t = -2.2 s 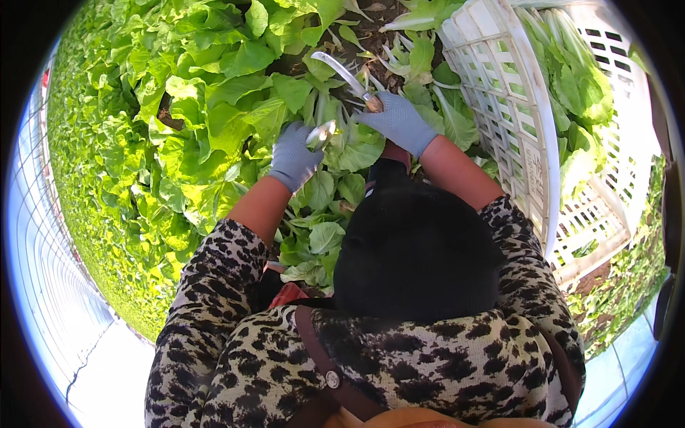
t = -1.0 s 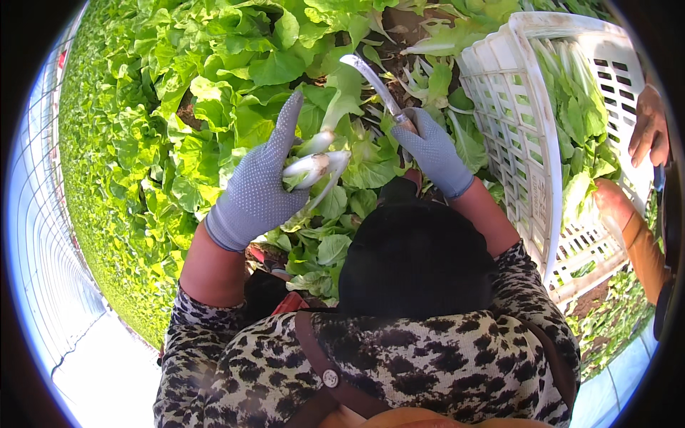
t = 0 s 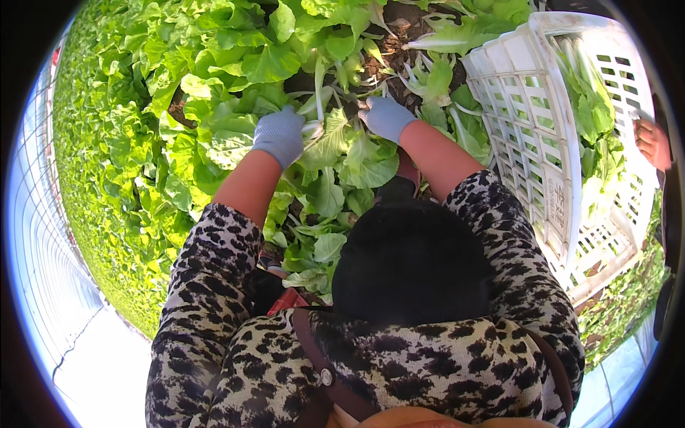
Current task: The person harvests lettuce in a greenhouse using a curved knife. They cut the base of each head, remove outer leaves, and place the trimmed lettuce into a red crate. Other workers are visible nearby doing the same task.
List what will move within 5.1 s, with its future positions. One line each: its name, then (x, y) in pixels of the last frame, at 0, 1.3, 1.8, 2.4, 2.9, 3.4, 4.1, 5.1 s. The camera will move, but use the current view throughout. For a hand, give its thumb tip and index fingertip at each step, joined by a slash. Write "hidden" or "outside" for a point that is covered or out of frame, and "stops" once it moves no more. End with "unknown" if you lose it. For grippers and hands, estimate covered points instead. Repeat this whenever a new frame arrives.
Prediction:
curved knife with wooden handle: (355, 102) (138, 217) (145, 239) (200, 85) (283, 90) (300, 178) (297, 174) (303, 198)
bunch of white-stemmed lettuce: (312, 139) (200, 290) (234, 312) (178, 319) (152, 282) (152, 254) (246, 223) (236, 229)
loose lettuce leaf with long white stalk: hidden hidden hidden (185, 216) (199, 181) (212, 156) (237, 129) (237, 129)
left hand: (295, 136)/(296, 130) (199, 293)/(165, 246) (225, 317)/(194, 261) (155, 322)/(131, 293) (161, 273)/(125, 263) (156, 248)/(144, 234) (283, 221)/(274, 196) (253, 237)/(244, 214)
right hand: (360, 122)/(366, 115) (207, 259)/(206, 249) (199, 279)/(194, 257) (249, 190)/(255, 156) (304, 134)/(322, 122) (327, 208)/(352, 187) (293, 178)/(308, 175) (314, 203)/(329, 196)

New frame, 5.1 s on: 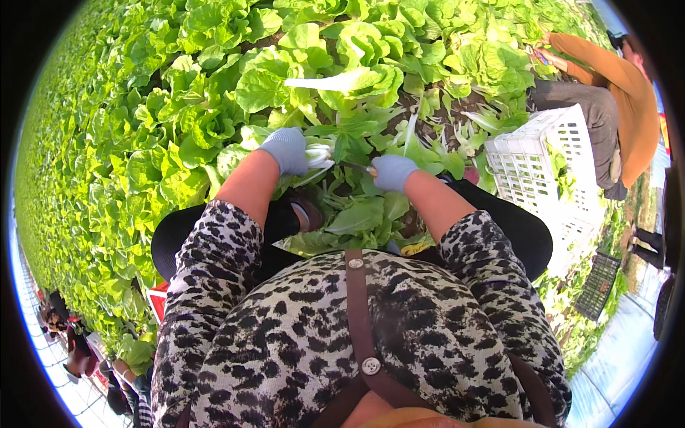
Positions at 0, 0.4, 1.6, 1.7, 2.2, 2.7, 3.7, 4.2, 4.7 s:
curved knife with wooden handle: (359, 166) (451, 116) (474, 93) (454, 98) (423, 106) (402, 110) (447, 93) (416, 94) (340, 108)
bunch of white-stemmed lettuce: (284, 157) (344, 207) (395, 192) (387, 205) (367, 201) (381, 198) (369, 196) (173, 323) (210, 406)
left hand: (303, 172)/(299, 149) (312, 195)/(320, 168) (410, 192)/(422, 133) (405, 201)/(415, 141) (396, 186)/(382, 136) (410, 187)/(392, 137) (395, 198)/(386, 141) (151, 357)/(124, 319) (195, 414)/(191, 410)
right hand: (371, 172)/(380, 175) (449, 188)/(446, 130) (445, 156)/(441, 141) (438, 159)/(434, 147) (409, 169)/(421, 147) (400, 167)/(413, 162) (427, 168)/(427, 155) (381, 153)/(379, 146) (352, 137)/(358, 134)

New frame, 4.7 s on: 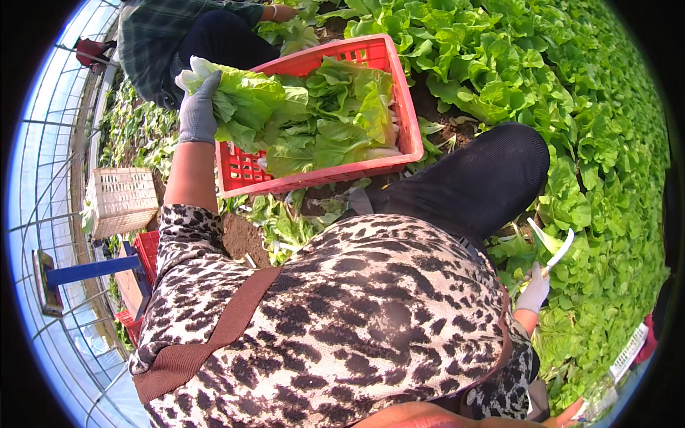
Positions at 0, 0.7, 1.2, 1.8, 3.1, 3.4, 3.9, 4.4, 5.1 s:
curved knife with wooden handle: (557, 256) (540, 295) (534, 290) (584, 306) (534, 260) (526, 250) (497, 266) (590, 322) (532, 223)
bunch of white-stemmed lettuce: (238, 103) (267, 110) (262, 114) (273, 120) hidden hidden hidden hidden hidden
bunch of white-stemmed lettuce: hidden hidden hidden hidden (573, 220) (563, 215) (567, 221) (561, 289) (547, 153)
left hand: (216, 77)/(216, 71) (240, 104)/(229, 113) (270, 115)/(244, 115) (279, 80)/(264, 73) (544, 222)/(555, 230) (540, 219)/(549, 223) (545, 227)/(554, 230) (553, 279)/(582, 273) (545, 190)/(549, 182)
right hand: (538, 265)/(537, 267) (513, 318)/(518, 314) (514, 308)/(516, 313) (558, 307)/(559, 309) (525, 266)/(516, 272) (516, 257)/(510, 258) (491, 274)/(485, 278) (567, 312)/(568, 314) (516, 232)/(516, 238)

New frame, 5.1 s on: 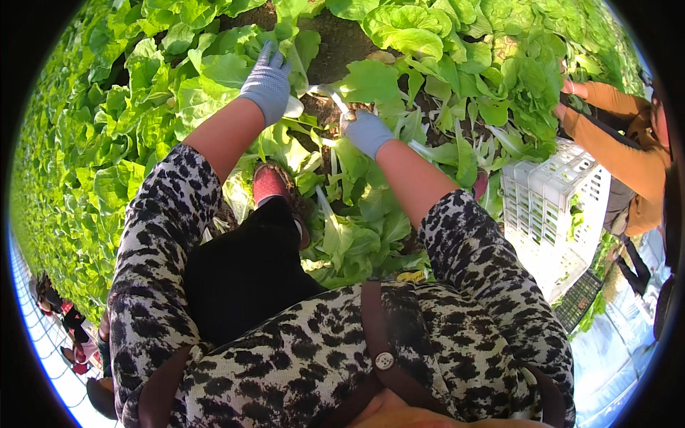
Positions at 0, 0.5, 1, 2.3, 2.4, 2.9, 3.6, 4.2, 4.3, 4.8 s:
curved knife with wooden handle: (339, 104) (323, 95) (348, 123) (262, 132) (255, 131) (241, 139) (215, 141) (286, 91) (280, 44) hidden
bunch of white-stemmed lettuce: (241, 102) (238, 118) (240, 113) (185, 189) (183, 187) (176, 188) (171, 202) (170, 179) (168, 183) (246, 271)
left hand: (286, 104)/(282, 89) (268, 129)/(270, 120) (270, 125)/(269, 115) (221, 186)/(217, 175) (220, 183)/(217, 173) (204, 180)/(193, 165) (206, 197)/(191, 177) (200, 199)/(197, 179) (190, 210)/(184, 175) (207, 316)/(200, 235)
right hand: (342, 132)/(352, 128) (329, 116)/(340, 116) (353, 146)/(364, 144) (284, 144)/(294, 137) (276, 143)/(285, 137) (252, 146)/(259, 144) (230, 151)/(234, 151) (287, 145)/(302, 126) (281, 129)/(286, 94) (533, 282)/(547, 204)

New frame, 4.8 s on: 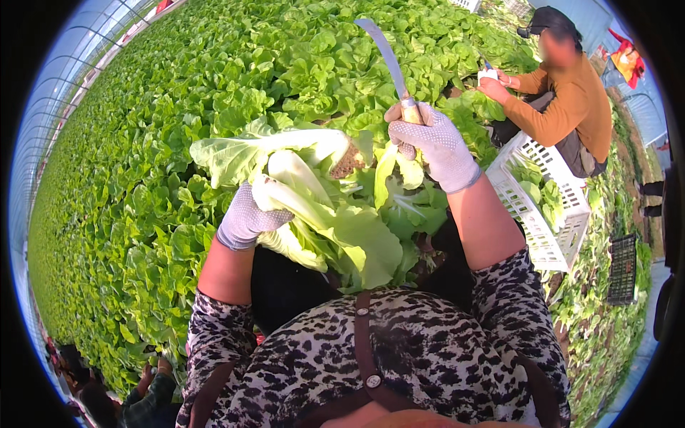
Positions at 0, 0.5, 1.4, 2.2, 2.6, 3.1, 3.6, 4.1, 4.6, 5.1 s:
curved knife with wooden handle: (396, 75) (343, 96) (324, 115) (258, 259) (215, 324) (306, 222) (325, 218) (337, 218) (340, 227) (313, 221)
bunch of white-stemmed lettuce: (310, 203) (333, 221) (325, 283) (273, 306) (231, 360) (265, 417) (258, 416) (267, 410) (252, 412) hidden
left hand: (290, 218)/(295, 178) (305, 227)/(312, 183) (316, 313)/(315, 273) (283, 368)/(208, 317) (239, 398)/(214, 373) (260, 421)/(274, 422) (265, 427)/outside (281, 416)/(265, 414) (266, 427)/(248, 425) (228, 272)/(231, 266)
right hand: (388, 134)/(386, 123) (358, 146)/(369, 133) (339, 182)/(333, 172) (293, 329)/(269, 307) (245, 357)/(236, 333) (320, 252)/(320, 241) (331, 242)/(334, 236) (343, 244)/(346, 239) (340, 256)/(347, 253) (331, 235)/(339, 227)

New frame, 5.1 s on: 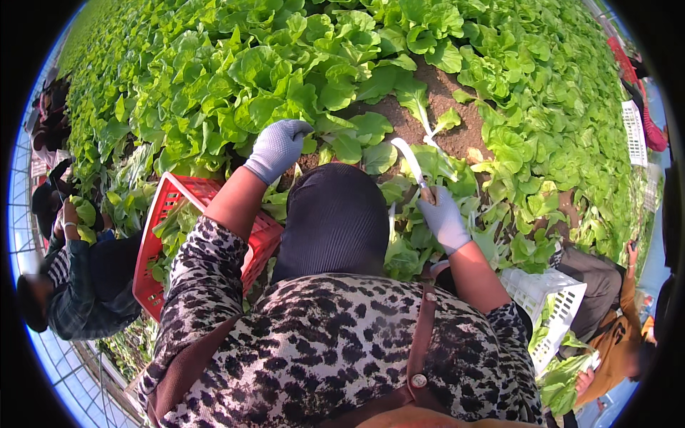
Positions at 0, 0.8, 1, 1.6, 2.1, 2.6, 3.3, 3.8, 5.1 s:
curved knife with wooden handle: (416, 171) (333, 137) (335, 137) (386, 125) (325, 135) (326, 148) (380, 83) (417, 111) (384, 108)
small lettuce head: hidden (274, 141) (281, 142) (289, 139) (282, 158) (284, 161) (367, 121) (385, 151) (320, 77)
left hand: (297, 134)/(304, 130) (302, 155)/(296, 131) (310, 152)/(306, 134) (335, 146)/(332, 138) (292, 153)/(290, 141) (289, 162)/(286, 143) (362, 130)/(358, 112) (372, 150)/(365, 103) (355, 94)/(353, 80)
right hand: (420, 199)/(429, 198) (348, 150)/(345, 144) (351, 147)/(349, 145) (391, 150)/(398, 139) (342, 152)/(341, 143) (331, 155)/(333, 157) (364, 129)/(371, 112) (403, 144)/(411, 135) (389, 121)/(395, 125)

